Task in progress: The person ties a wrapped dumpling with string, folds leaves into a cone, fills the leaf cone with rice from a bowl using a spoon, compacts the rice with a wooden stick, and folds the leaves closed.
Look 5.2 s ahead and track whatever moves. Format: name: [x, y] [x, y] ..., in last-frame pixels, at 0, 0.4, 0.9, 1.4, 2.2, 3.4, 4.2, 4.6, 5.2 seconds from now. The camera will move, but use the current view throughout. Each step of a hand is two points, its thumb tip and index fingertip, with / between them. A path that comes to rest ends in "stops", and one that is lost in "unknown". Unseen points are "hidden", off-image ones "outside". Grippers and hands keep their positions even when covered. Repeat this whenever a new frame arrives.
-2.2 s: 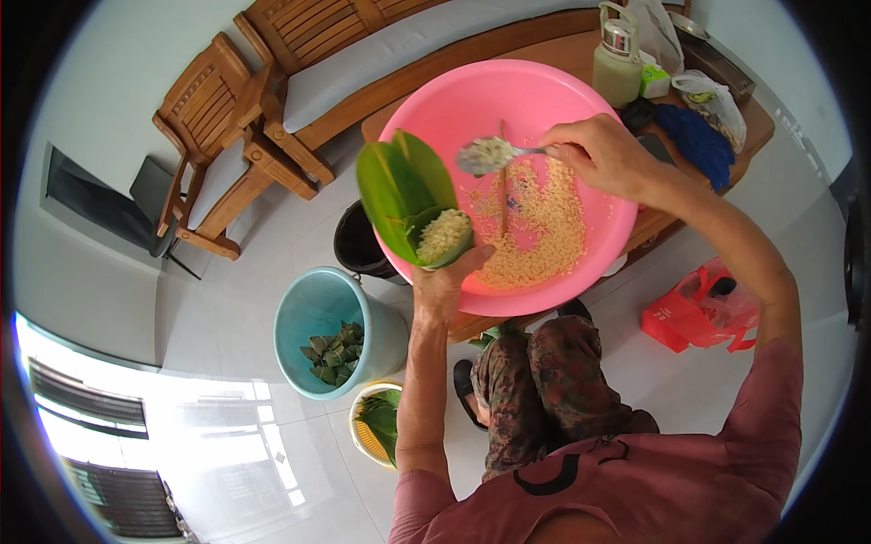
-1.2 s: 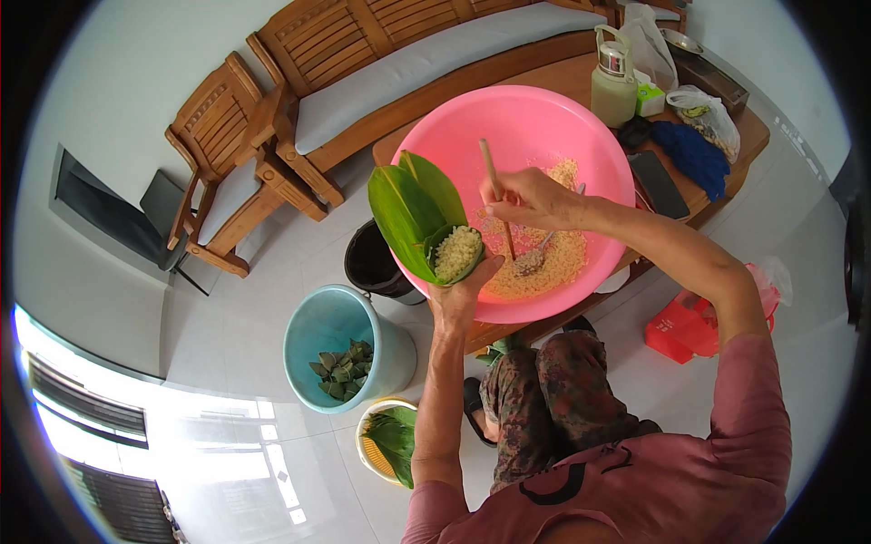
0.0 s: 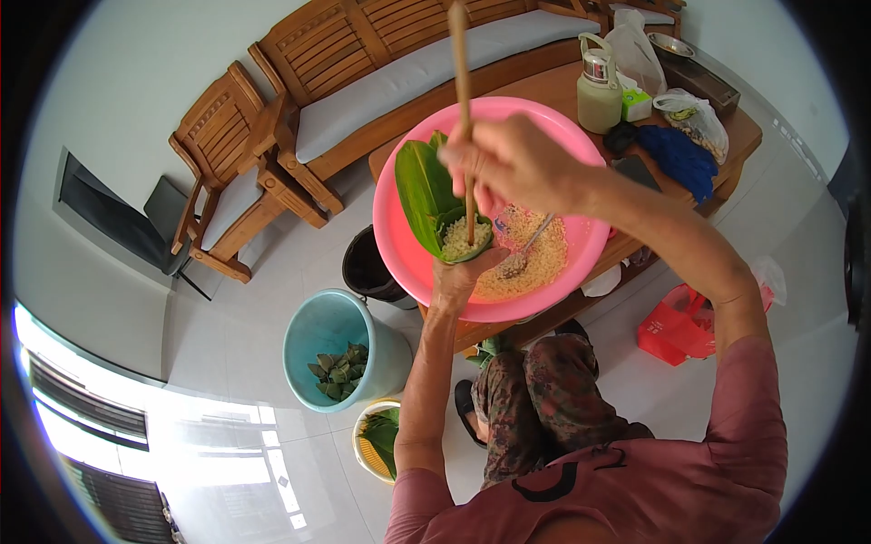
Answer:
green leaf cone with rice: [441, 207] [439, 210] [430, 195] [426, 213] [420, 218] [418, 223] [419, 219] stops
wooden stick: [465, 125] [453, 128] [421, 188] [443, 138] [436, 154] [422, 158] [432, 157] [434, 153] [450, 144]
left hand: [507, 254]/[490, 229] [504, 255]/[488, 232] [498, 248]/[482, 227] [494, 257]/[476, 236] stops
right hand: [447, 159]/[458, 174] [438, 165]/[449, 181] [427, 229]/[434, 227] [428, 181]/[440, 192] [430, 196]/[444, 203] [415, 205]/[427, 214] [426, 195]/[440, 209] [425, 193]/[439, 208] [436, 181]/[448, 200]

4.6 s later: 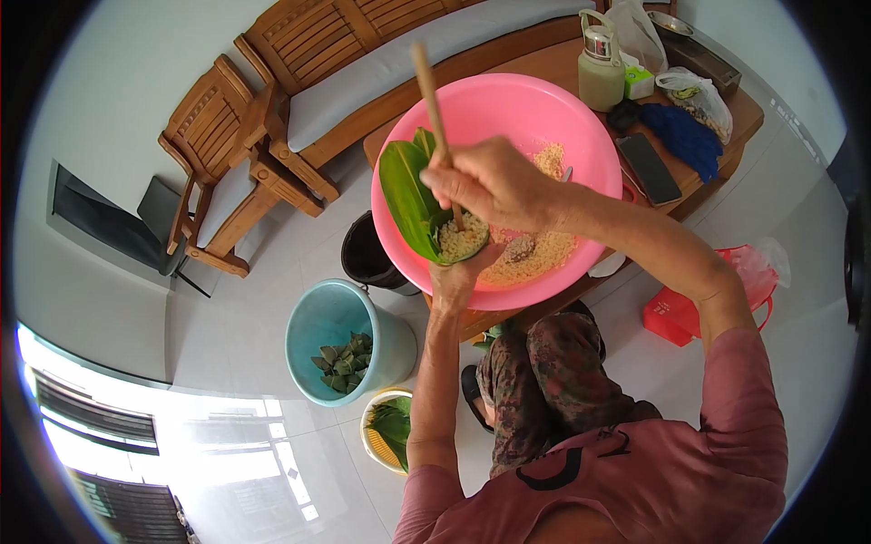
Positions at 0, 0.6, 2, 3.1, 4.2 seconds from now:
wooden stick: [440, 133] [459, 123] [527, 184] [544, 159] [544, 159]
right hand: [431, 177]/[445, 193] [443, 164]/[456, 185] [517, 179]/[532, 200] [469, 233]/[462, 226] [461, 245]/[456, 241]

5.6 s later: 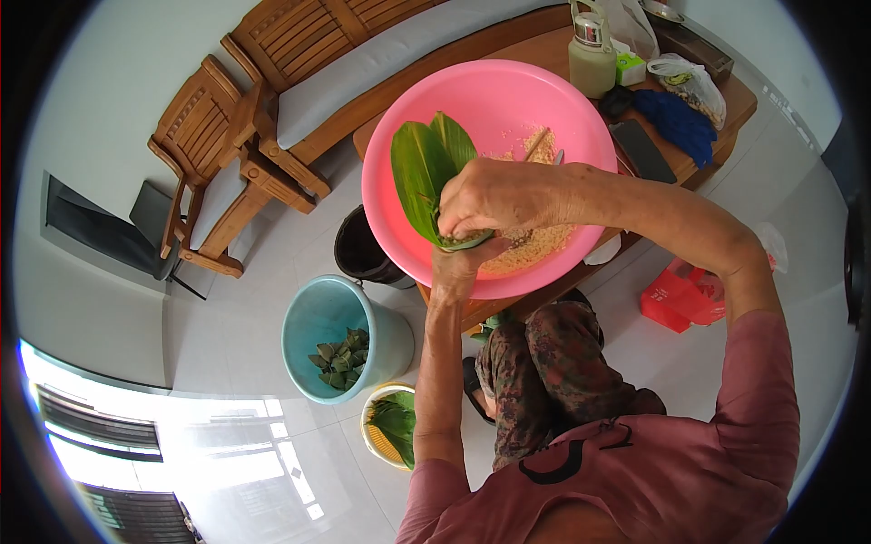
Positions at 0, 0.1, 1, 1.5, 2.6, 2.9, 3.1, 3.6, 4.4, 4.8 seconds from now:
green leaf cone with rice: [427, 181] [433, 181] [425, 186] [412, 182] [408, 183] [412, 183] [414, 185] [430, 178] [422, 176] [413, 178]
left hand: [505, 248]/[489, 214] [506, 246]/[490, 213] [497, 226]/[477, 202] [496, 226]/[480, 206] [488, 223]/[467, 205] [462, 237]/[466, 208] [434, 232]/[461, 203] [482, 208]/[483, 199] [483, 212]/[474, 206] [468, 212]/[462, 206]
right hand: [464, 237]/[466, 232] [464, 236]/[463, 234] [467, 194]/[456, 192] [491, 188]/[494, 181] [473, 193]/[470, 189] [474, 198]/[468, 192] [474, 211]/[467, 206] [486, 209]/[478, 214] [465, 221]/[464, 215] [487, 197]/[499, 196]

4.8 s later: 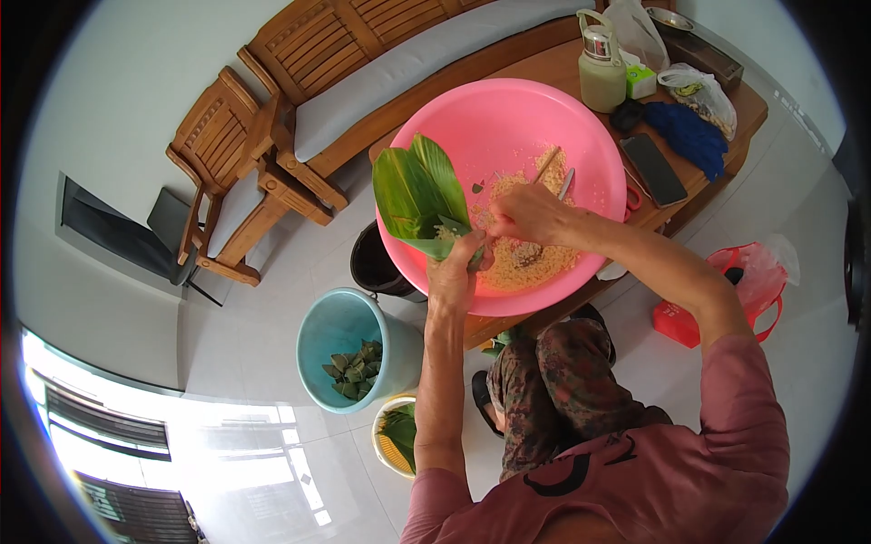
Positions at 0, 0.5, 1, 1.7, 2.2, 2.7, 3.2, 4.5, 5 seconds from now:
green leaf cone with rice: [423, 200] [431, 206] [436, 206] [489, 209] [502, 210] [511, 223] [508, 240] [453, 192] [429, 196]
metal spoon: [563, 190] [563, 190] [563, 190] [563, 190] [563, 190] [563, 190] [563, 190] [563, 190] [533, 238]
left hand: [477, 233]/[471, 227] [489, 238]/[482, 227] [496, 242]/[491, 231] [508, 251]/[512, 242] [497, 244]/[509, 229] [470, 240]/[500, 210] [474, 231]/[491, 206] [487, 253]/[495, 216] [439, 259]/[472, 219]
right hand: [497, 217]/[509, 216] [480, 233]/[457, 227] [458, 238]/[447, 223] [479, 262]/[465, 259] [480, 268]/[465, 257] [497, 253]/[466, 237] [488, 244]/[448, 227] [448, 132]/[454, 157] [541, 217]/[545, 212]

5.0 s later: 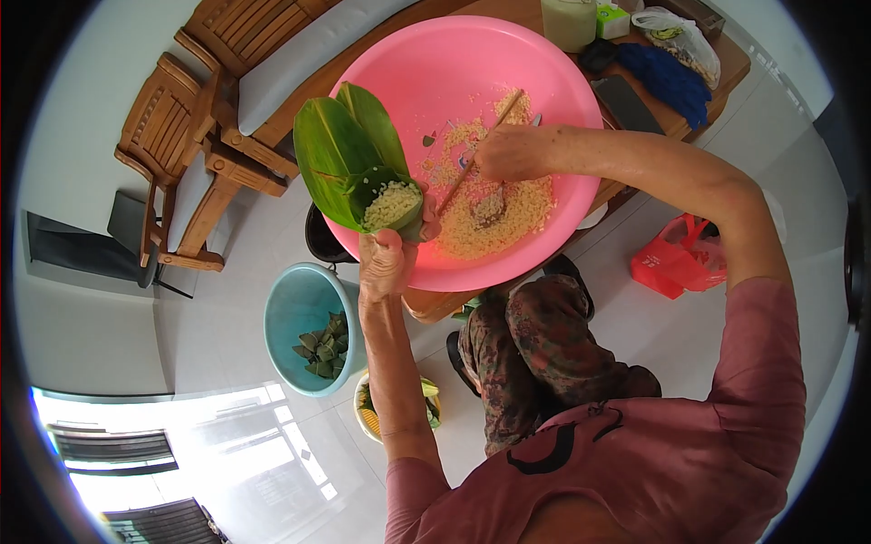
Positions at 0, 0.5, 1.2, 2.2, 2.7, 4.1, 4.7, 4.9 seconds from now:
green leaf cone with rice: [359, 163] [356, 169] [357, 168] [356, 162] [342, 169] [357, 163] [375, 164] [368, 164]
metal spoon: [495, 194] [468, 190] [479, 152] [389, 211] [397, 203] [498, 201] stops
left hand: [376, 243]/[417, 182] [379, 245]/[420, 190] [396, 236]/[417, 186] [427, 227]/[424, 196] [427, 227]/[407, 188] [364, 233]/[426, 186] [428, 202]/[436, 177] [438, 202]/[434, 182]
right hand: [503, 170]/[508, 164] [490, 172]/[488, 176] [513, 128]/[509, 129] [443, 173]/[421, 179] [447, 179]/[431, 186] [453, 169]/[457, 151] [427, 195]/[416, 173] [424, 195]/[420, 180]

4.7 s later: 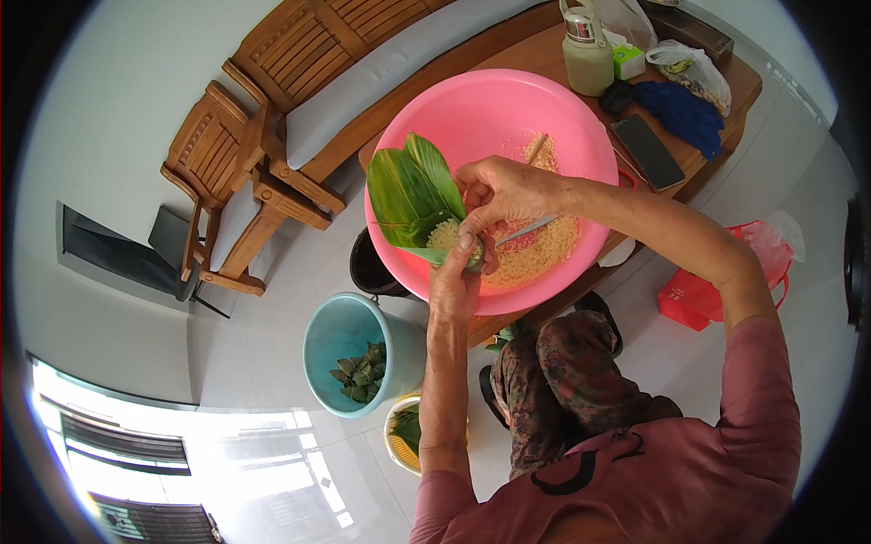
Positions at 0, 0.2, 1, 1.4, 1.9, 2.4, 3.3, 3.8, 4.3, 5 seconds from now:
green leaf cone with rice: [422, 204] [416, 203] [439, 198] [477, 224] [487, 230] [492, 246] [476, 254] [482, 253] [475, 252] [490, 265]
left hand: [466, 237]/[472, 216] [474, 238]/[471, 221] [494, 238]/[495, 226] [475, 240]/[483, 220] [443, 248]/[483, 207] [464, 242]/[476, 208] [456, 258]/[450, 200] [461, 264]/[447, 202] [459, 252]/[454, 201] [470, 234]/[491, 224]
right hand: [465, 231]/[456, 212] [462, 231]/[459, 219] [436, 253]/[425, 237] [472, 275]/[443, 260] [488, 273]/[448, 243] [479, 257]/[437, 239] [502, 242]/[473, 217] [496, 244]/[491, 218] [506, 256]/[495, 229] [510, 259]/[497, 263]

